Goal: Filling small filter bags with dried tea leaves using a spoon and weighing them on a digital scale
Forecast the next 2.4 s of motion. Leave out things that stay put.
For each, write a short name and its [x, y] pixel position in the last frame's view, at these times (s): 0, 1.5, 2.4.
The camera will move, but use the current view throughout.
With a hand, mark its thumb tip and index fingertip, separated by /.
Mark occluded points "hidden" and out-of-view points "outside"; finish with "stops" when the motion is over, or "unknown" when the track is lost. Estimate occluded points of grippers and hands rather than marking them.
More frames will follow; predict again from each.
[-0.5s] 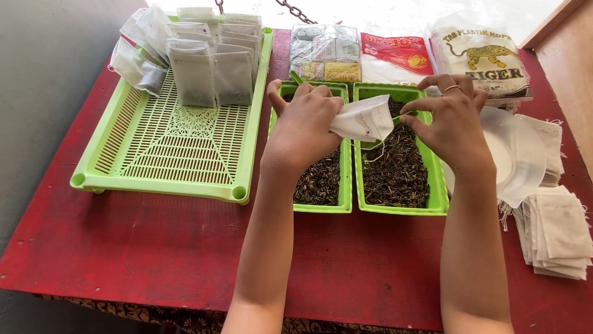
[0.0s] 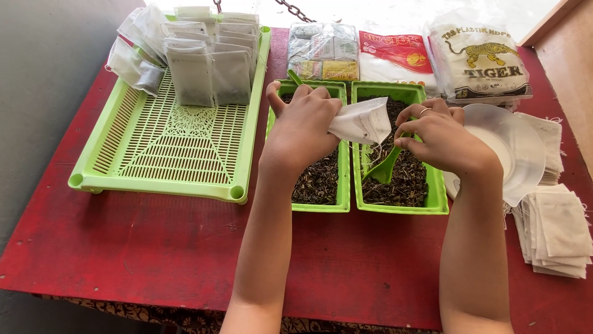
white filter bag: [362, 122] [364, 131] [354, 111]
green plastic spoon: [392, 158] [437, 101] [444, 77]
left hand: [325, 133]/[336, 123] [331, 145]/[338, 150] [346, 127]/[333, 130]
right hand: [396, 142]/[397, 147] [484, 75]/[481, 78] [508, 64]/[496, 72]

